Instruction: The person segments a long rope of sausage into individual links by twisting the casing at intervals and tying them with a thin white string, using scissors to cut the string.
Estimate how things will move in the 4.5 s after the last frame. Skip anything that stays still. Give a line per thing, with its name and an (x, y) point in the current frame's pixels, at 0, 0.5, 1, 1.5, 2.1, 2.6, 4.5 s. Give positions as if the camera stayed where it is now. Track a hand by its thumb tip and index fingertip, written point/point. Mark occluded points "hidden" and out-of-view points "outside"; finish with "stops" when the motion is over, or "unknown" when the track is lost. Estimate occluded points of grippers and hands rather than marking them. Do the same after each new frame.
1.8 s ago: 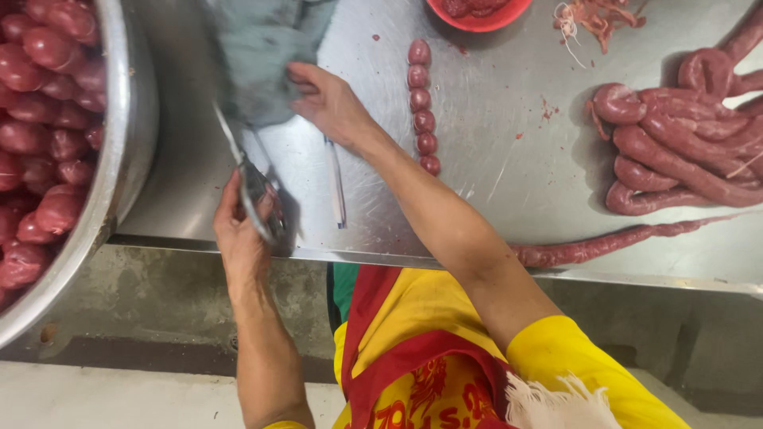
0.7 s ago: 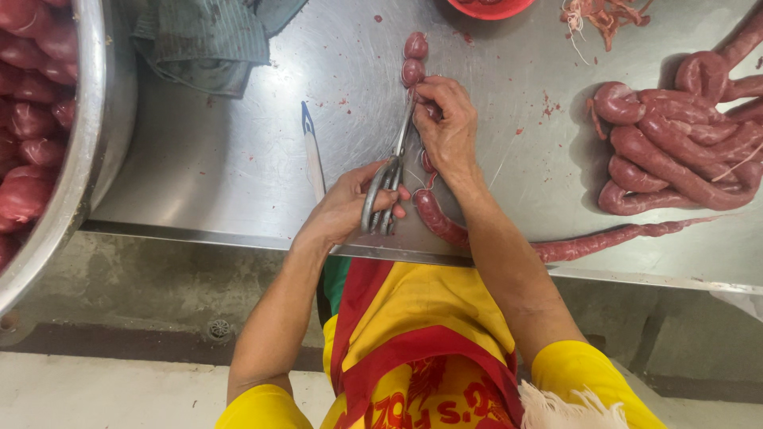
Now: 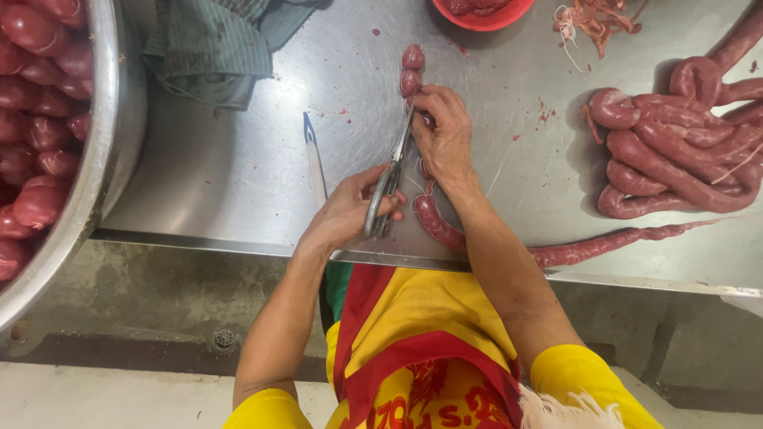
black-handled scissors: (392, 173) (375, 157) (384, 152) (385, 151) (386, 151) (386, 153) (257, 210)
long sausage rope with tied links: (429, 214) (428, 214) (430, 213) (431, 213) (432, 212) (432, 212) (462, 238)
left hand: (393, 204)/(394, 166) (379, 186)/(382, 151) (385, 182)/(388, 148) (383, 182)/(390, 149) (386, 182)/(390, 150) (385, 182)/(393, 152) (268, 237)/(241, 201)
right hand: (417, 117)/(415, 101) (398, 94)/(407, 72) (406, 97)/(405, 79) (408, 99)/(406, 82) (407, 99)/(406, 80) (410, 100)/(408, 83) (486, 201)/(487, 192)

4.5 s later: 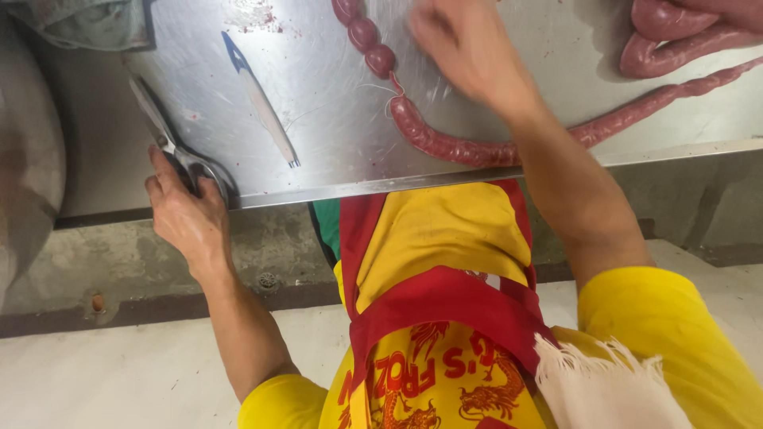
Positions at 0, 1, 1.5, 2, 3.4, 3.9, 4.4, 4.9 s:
black-handled scissors: (176, 153) (129, 132) stops
long sausage rope with tied links: (411, 125) (416, 152) (435, 113) (378, 95) (385, 104) (393, 98) (379, 82) (403, 87)
left hand: (203, 180)/(150, 147) (399, 103)/(375, 67) (353, 28)/outside (331, 36)/outside (302, 38)/(296, 3) (321, 39)/outside (496, 47)/(501, 21) (587, 107)/(576, 100)
right hand: (427, 67)/(430, 56) (483, 171)/(497, 144) (379, 131)/(389, 92) (396, 89)/(420, 67) (655, 115)/(645, 106) (671, 60)/(705, 61) (666, 95)/(669, 86) (588, 115)/(607, 86)

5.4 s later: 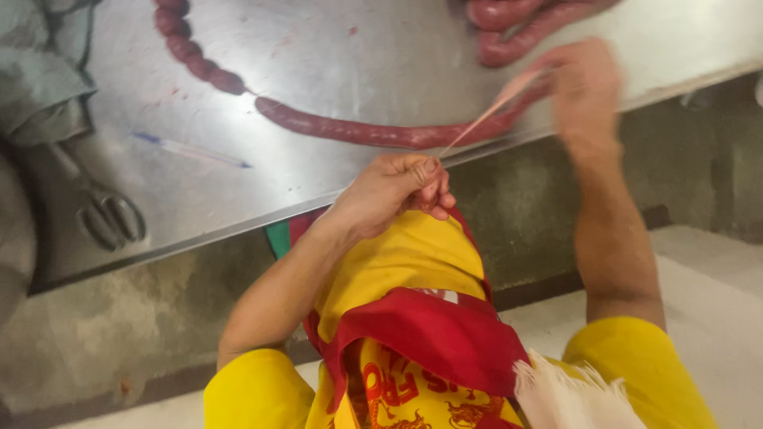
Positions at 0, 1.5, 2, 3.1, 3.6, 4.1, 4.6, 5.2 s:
striped grey-green cloth: (42, 74) outside (6, 96) stops
blue netting needle wound with white string: (193, 151) (193, 151) (95, 166) (208, 85) (230, 124) (232, 68) (322, 174) (219, 145)
long sausage rope with tied links: (304, 123) (282, 94) (221, 86) (278, 120) (276, 109) (284, 105) (280, 102) (282, 96)
left hand: (432, 157)/(427, 188) (98, 67)/(17, 47) (145, 172)/(114, 147) (231, 106)/(219, 82) (240, 139)/(228, 109) (249, 82)/(245, 66) (312, 185)/(325, 170) (224, 162)/(213, 144)
right hand: (566, 68)/(552, 70) (297, 114)/(297, 101) (239, 144)/(218, 122) (298, 144)/(279, 113) (300, 124)/(277, 104) (283, 122)/(284, 98) (282, 118)/(291, 107) (285, 85)/(291, 79)

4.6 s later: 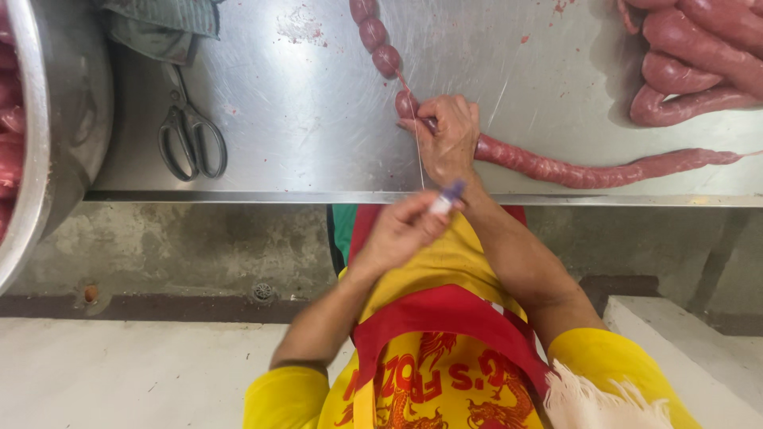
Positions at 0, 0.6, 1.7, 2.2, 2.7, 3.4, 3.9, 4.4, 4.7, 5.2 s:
blue netting needle wound with white string: (445, 200) (356, 139) (538, 65) (396, 70) (343, 99) (252, 150) (492, 46) (361, 130) (407, 86) (317, 407)
long sausage rope with tied links: (409, 107) (436, 111) (394, 90) (415, 116) (414, 109) (429, 112) (401, 84) (426, 112) (433, 136) (422, 120)
left hand: (436, 209)/(447, 197) (355, 158)/(346, 135) (496, 96)/(493, 87) (384, 110)/(376, 75) (327, 252)/(343, 255) (267, 196)/(259, 162) (468, 86)/(455, 59) (336, 157)/(344, 131) (419, 129)/(416, 96) (368, 404)/(394, 369)
right hand: (401, 122)/(420, 117) (445, 103)/(452, 99) (429, 158)/(425, 131) (419, 137)/(425, 112) (405, 129)/(429, 120) (435, 120)/(452, 108) (436, 155)/(435, 123) (446, 159)/(444, 131) (428, 146)/(441, 123) (422, 133)/(436, 130)

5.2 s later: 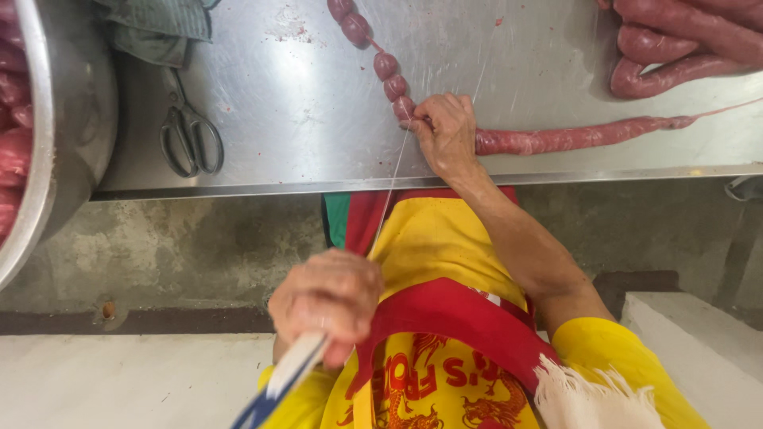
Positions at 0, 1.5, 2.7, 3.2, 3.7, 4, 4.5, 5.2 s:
blue netting needle wound with white string: (290, 372) (398, 136) (350, 132) (501, 69) (400, 156) (442, 122) (398, 249) (301, 199)
long sausage rope with tied links: (404, 110) (410, 106) (424, 105) (406, 100) (416, 111) (401, 111) (419, 118) (436, 110)
left hand: (337, 365)/(366, 336) (378, 149)/(387, 118) (353, 177)/(344, 140) (473, 88)/(463, 77) (377, 172)/(384, 150) (415, 157)/(430, 123) (427, 258)/(432, 242) (322, 218)/(320, 200)
right hand: (406, 123)/(418, 118) (439, 152)/(434, 132) (453, 135)/(463, 112) (447, 151)/(445, 116) (454, 146)/(449, 128) (434, 154)/(440, 137) (427, 145)/(444, 131) (486, 126)/(501, 111)

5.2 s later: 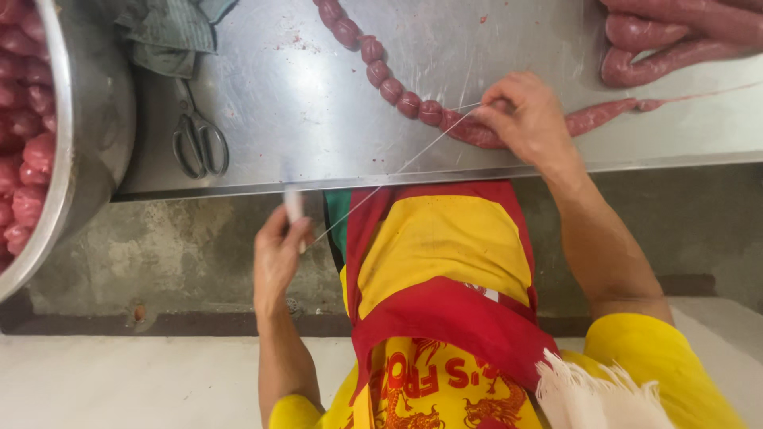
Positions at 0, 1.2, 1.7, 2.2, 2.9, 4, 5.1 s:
blue netting needle wound with white string: (293, 203) (347, 109) (388, 85) hidden hidden (443, 194) (449, 140)
long sausage rope with tied links: (417, 108) (415, 107) (415, 112) (419, 109) (421, 88) (388, 107) (393, 103)
left hand: (314, 221)/(312, 203) (393, 144)/(397, 127) (400, 114)/(398, 92) unknown
right hand: (467, 121)/(480, 105) (448, 141)/(443, 118) (425, 138)/(437, 114) (419, 129)/(438, 113) (433, 112)/(447, 104) (418, 122)/(418, 124) (424, 117)/(418, 117)

